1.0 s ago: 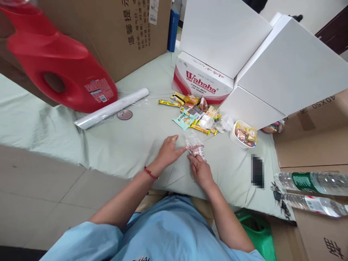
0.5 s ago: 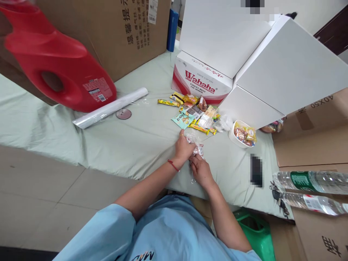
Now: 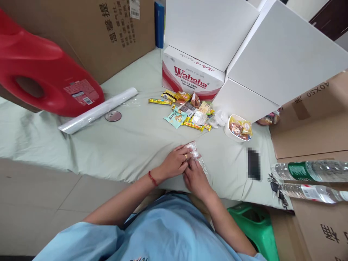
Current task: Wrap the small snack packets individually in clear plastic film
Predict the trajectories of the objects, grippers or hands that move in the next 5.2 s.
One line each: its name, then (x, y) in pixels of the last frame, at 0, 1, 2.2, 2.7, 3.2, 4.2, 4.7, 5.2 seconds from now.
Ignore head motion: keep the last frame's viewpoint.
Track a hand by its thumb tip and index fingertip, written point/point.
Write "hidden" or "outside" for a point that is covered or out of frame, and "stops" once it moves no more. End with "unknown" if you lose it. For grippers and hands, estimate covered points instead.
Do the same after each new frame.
brown snack packet in clear film: (192, 152) (188, 151) (189, 157) (226, 140) (235, 121) stops
clear plastic film sheet: (219, 118) (219, 118) (219, 118) (219, 118) (219, 118) (226, 115) (202, 160) (197, 163)
left hand: (185, 162)/(196, 159) (186, 165)/(196, 161) (192, 161)/(191, 153) (174, 157)/(176, 154) (132, 167)/(138, 162) (131, 168)/(138, 162) (170, 167)/(171, 166) (184, 177)/(182, 166)
right hand: (185, 173)/(179, 167) (194, 147)/(200, 149) (195, 158)/(195, 154) (231, 134)/(229, 133) (235, 115)/(237, 119) (236, 115)/(237, 113) (211, 154)/(214, 157) (202, 163)/(204, 166)

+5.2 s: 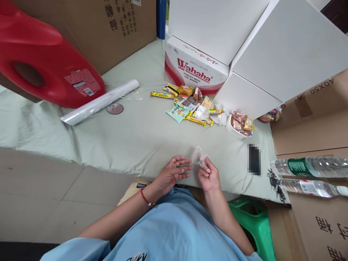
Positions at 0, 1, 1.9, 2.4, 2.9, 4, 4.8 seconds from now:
clear plastic film sheet: (199, 157) (199, 164) (191, 170) (194, 171) (195, 161) (191, 156) (198, 160)
left hand: (187, 169)/(184, 159) (188, 163)/(189, 162) (180, 170)/(174, 168) (182, 158)/(182, 158) (175, 151)/(172, 153) (178, 157)/(172, 160) (191, 173)/(201, 170)
right hand: (205, 157)/(206, 159) (193, 174)/(191, 171) (199, 168)/(196, 162) (201, 169)/(205, 168) (211, 167)/(209, 160) (200, 162)/(198, 162) (203, 147)/(204, 151)

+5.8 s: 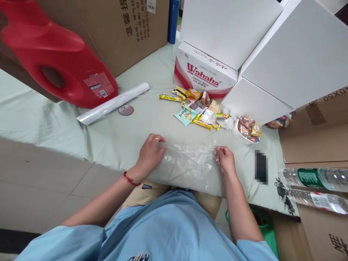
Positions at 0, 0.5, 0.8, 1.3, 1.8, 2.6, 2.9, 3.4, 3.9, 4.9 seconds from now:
clear plastic film sheet: (190, 161) (198, 159) (200, 162) (200, 159) (202, 160) (200, 160) (196, 163) stops
reddish-brown snack packet with barcode: (205, 98) (205, 98) (205, 98) (205, 98) (205, 98) (205, 98) (205, 98) (207, 95) (196, 157) (197, 154)
left hand: (163, 146)/(164, 143) (185, 152)/(190, 148) (179, 144)/(182, 140) (176, 151)/(177, 138) (174, 150)/(177, 140) (189, 147)/(190, 141) (190, 157)/(191, 141) (190, 156)/(190, 142) (187, 151)/(190, 142) (187, 152)/(190, 141)
right hand: (216, 146)/(217, 149) (213, 146)/(214, 148) (229, 147)/(230, 144) (207, 182)/(206, 169) (174, 172)/(170, 162) (166, 196)/(160, 193) (204, 141)/(200, 142) (211, 93)/(210, 95) (203, 150)/(201, 153) (201, 160)/(197, 148)

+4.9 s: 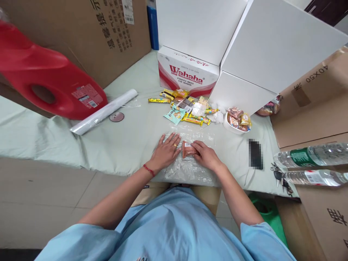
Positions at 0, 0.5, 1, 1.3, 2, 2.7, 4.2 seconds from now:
clear plastic film sheet: (189, 158) (187, 154) (188, 148) (190, 144) (186, 142) (190, 143) (190, 147)
left hand: (180, 149)/(182, 138) (163, 175)/(171, 167) (168, 142)/(166, 147) (168, 137)/(167, 140) (188, 155)/(196, 149) (188, 156)/(196, 151) (184, 141)/(170, 125)
right hand: (195, 155)/(190, 144) (204, 186)/(204, 172) (212, 151)/(210, 153) (212, 140)/(210, 139) (202, 137)/(198, 136) (195, 129)/(199, 131) (191, 157)/(182, 149)

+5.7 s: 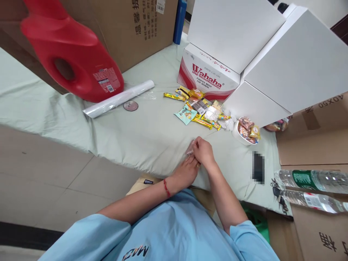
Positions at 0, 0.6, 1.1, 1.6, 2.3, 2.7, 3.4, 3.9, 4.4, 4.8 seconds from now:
clear plastic film sheet: (191, 149) (189, 149) (231, 149) (253, 129) hidden hidden hidden hidden hidden hidden
reddish-brown snack packet with barcode: (191, 152) (192, 147) (233, 147) (254, 128) (252, 127) (280, 140) stops
white bowl of snacks: (247, 133) (247, 133) (247, 133) (247, 133) (247, 133) (246, 129) (264, 141) (271, 138) stops
left hand: (195, 168)/(201, 162) (164, 160)/(169, 156) (176, 158)/(180, 155) stops
right hand: (193, 143)/(193, 146) (182, 156)/(186, 144) (239, 147)/(239, 146) (257, 128)/(257, 128) (252, 126)/(252, 122) (237, 131)/(241, 127) (256, 149)/(256, 148) (260, 142)/(264, 138) (230, 130)/(230, 129) (221, 125)/(219, 122)

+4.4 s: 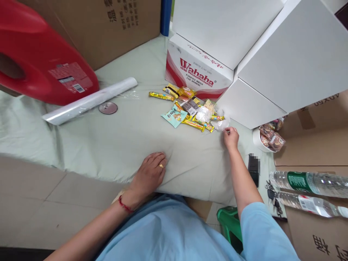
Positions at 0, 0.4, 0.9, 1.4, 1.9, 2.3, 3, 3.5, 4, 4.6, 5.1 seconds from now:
clear plastic film sheet: (203, 115) (203, 115) (198, 143) (196, 148) (195, 156) (186, 153) (190, 156) (195, 159) (195, 153) (192, 159) (186, 156)
left hand: (162, 166)/(169, 162) (163, 166)/(169, 162) (163, 165)/(168, 163) (194, 150)/(193, 151) (192, 142)/(184, 148) (191, 141)/(184, 148) (193, 152)/(188, 152) (187, 146)/(183, 140) (185, 144)/(184, 144) (171, 133)/(163, 143) (179, 146)/(167, 151)
right hand: (224, 131)/(224, 130) (214, 127)/(213, 123) (205, 139)/(206, 140) (199, 149)/(199, 148) (212, 154)/(211, 153) (189, 159)/(189, 155) (194, 156)/(195, 157) (212, 153)/(213, 156) (212, 157)/(213, 159) (222, 157)/(223, 159) (184, 159)/(183, 159)

